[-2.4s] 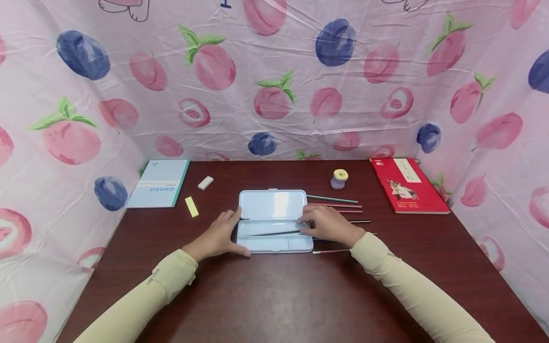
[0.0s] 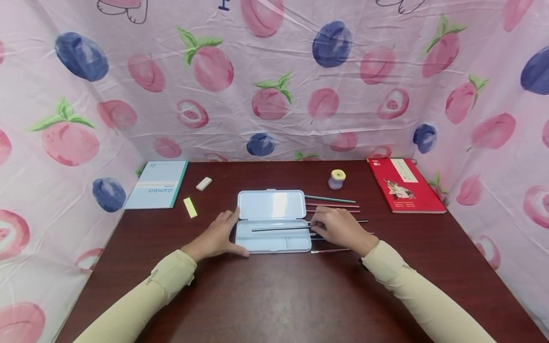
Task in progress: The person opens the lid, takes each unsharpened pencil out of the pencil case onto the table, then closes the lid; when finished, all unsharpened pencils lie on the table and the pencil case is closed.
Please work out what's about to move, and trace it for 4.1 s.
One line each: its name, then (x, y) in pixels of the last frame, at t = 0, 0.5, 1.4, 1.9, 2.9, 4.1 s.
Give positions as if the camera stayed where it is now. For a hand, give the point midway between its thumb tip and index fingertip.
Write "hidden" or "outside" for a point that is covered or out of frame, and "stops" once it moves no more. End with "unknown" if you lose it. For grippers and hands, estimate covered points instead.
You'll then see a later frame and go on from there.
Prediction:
dark unsharpened pencil: (281, 229) (298, 232) (315, 252) (327, 258) (334, 258) (334, 257)
right hand: (317, 229) (334, 235) (352, 251) (362, 256) (370, 258) (309, 182)

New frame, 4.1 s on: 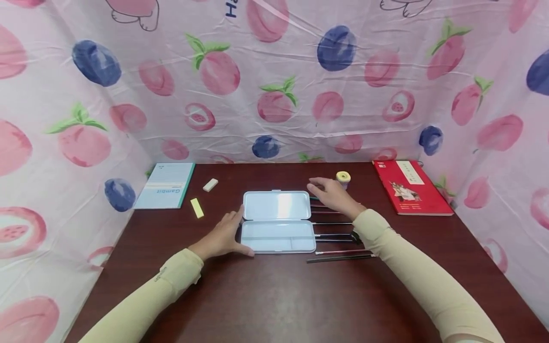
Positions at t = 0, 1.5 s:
right hand: (313, 184) (302, 235)

